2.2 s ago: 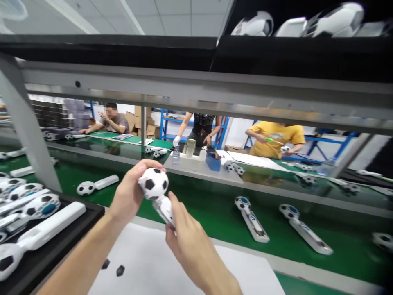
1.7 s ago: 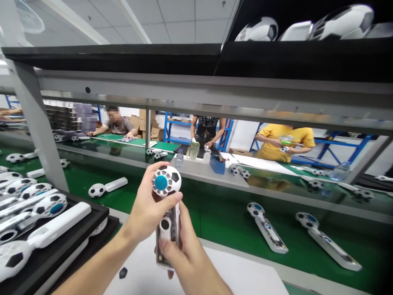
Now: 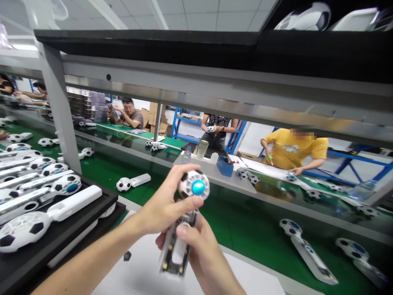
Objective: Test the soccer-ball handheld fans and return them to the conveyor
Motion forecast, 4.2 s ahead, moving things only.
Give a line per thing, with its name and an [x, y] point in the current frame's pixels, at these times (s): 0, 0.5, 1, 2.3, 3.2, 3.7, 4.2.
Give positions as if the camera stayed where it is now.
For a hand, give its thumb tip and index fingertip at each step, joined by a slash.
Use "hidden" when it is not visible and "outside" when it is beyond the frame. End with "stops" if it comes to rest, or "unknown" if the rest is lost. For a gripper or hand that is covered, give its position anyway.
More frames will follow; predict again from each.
soccer-ball handheld fan: [183, 220] [226, 217] [254, 215] [332, 262] stops
soccer-ball handheld fan: [133, 182] [133, 182] [146, 185] [178, 204] [177, 220] [158, 234] [159, 235]
left hand: [201, 195]/[199, 169] [175, 177]/[178, 177] [147, 188]/[143, 181] [177, 175]/[178, 179] [175, 163]/[183, 166] [165, 161]/[168, 168] [173, 167]/[179, 179]

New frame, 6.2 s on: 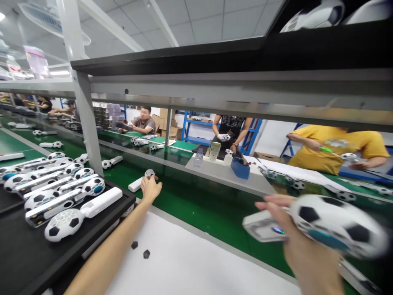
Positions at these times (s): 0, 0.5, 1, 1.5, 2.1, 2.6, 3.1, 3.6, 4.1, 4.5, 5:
soccer-ball handheld fan: [304, 227] [247, 214] [248, 216] [258, 217] outside stops
soccer-ball handheld fan: [141, 181] [147, 182] [153, 184] [162, 185] [249, 212] [271, 237] [288, 253] [291, 253] [276, 239] [265, 235] [251, 232]
left hand: [160, 180]/[155, 177] [157, 182]/[151, 176] [155, 190]/[149, 183] [167, 182]/[166, 186] [241, 230]/[234, 183] [262, 257]/[251, 216] [273, 286]/[256, 227] [274, 279]/[258, 226] [264, 264]/[249, 215] [256, 245]/[247, 215] [246, 224]/[244, 219]
right hand: [258, 199]/[261, 200] [235, 218]/[248, 213] [239, 223]/[247, 215] [247, 228]/[251, 216] [236, 202]/[229, 186] [246, 203]/[266, 179] [253, 206]/[275, 181] [253, 208]/[281, 182] [249, 207]/[263, 181] [244, 207]/[255, 183] [238, 204]/[249, 184]

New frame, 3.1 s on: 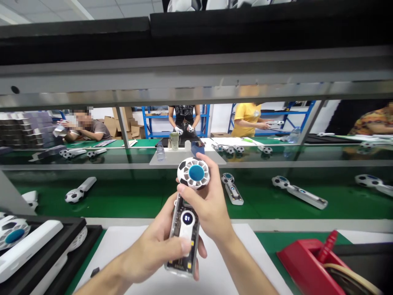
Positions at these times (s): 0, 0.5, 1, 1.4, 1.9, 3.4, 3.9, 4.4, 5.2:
soccer-ball handheld fan: [187, 215] [187, 214] [181, 207] [176, 207] [171, 209] hidden [194, 189] [197, 192] [207, 202]
soccer-ball handheld fan: [80, 189] [80, 189] [80, 189] [80, 189] [80, 189] [80, 189] [106, 191] [84, 186] hidden
left hand: [194, 243]/[193, 198] [195, 236]/[193, 197] [188, 229]/[187, 190] [183, 216]/[185, 191] [180, 201]/[184, 196] [138, 187]/[141, 180] [132, 198]/[129, 190] [129, 175]/[128, 175] [135, 173]/[143, 177]
right hand: [180, 183]/[197, 155] [180, 185]/[198, 155] [177, 185]/[190, 159] [174, 187]/[185, 162] [172, 186]/[183, 164] unknown

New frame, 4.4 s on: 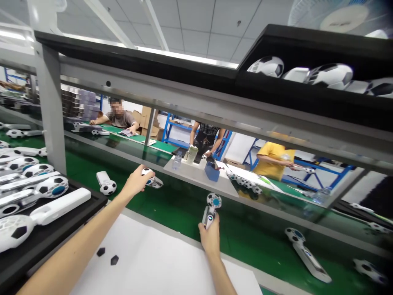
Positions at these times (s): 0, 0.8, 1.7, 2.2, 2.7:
soccer-ball handheld fan: [222, 217] [242, 233] stops
soccer-ball handheld fan: [152, 178] hidden [203, 197] [202, 198] [218, 199]
soccer-ball handheld fan: [106, 183] [106, 183] [123, 186] [152, 195] hidden
left hand: [153, 173]/[150, 172] [169, 176]/[171, 181] [140, 192]/[136, 187] [161, 185]/[157, 183] unknown

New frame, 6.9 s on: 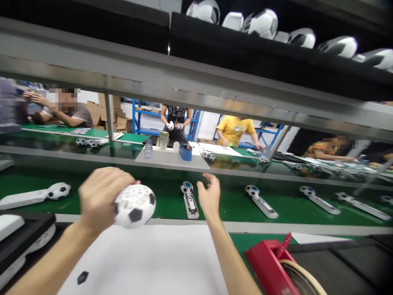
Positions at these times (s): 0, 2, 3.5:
soccer-ball handheld fan: [37, 196] [93, 173] [130, 202]
right hand: [200, 181]/[203, 175] [153, 210]/[149, 214] [135, 219]/[142, 187]

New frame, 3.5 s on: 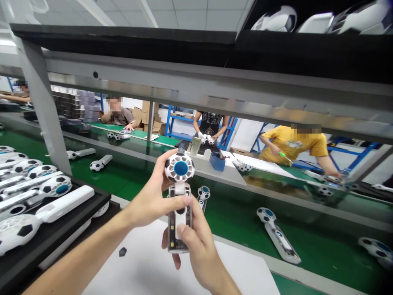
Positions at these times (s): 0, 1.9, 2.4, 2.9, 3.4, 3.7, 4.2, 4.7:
soccer-ball handheld fan: [180, 202] [178, 203] [173, 200] [170, 197] [167, 194] [166, 194] [169, 193] [171, 195]
left hand: [192, 195]/[178, 152] [194, 187]/[193, 190] unknown
right hand: [178, 218]/[181, 189] [180, 221]/[185, 184] [203, 206]/[195, 191] [167, 230]/[172, 191] [169, 222]/[169, 196] [170, 225]/[168, 202] [170, 213]/[169, 195] [170, 212]/[169, 198]

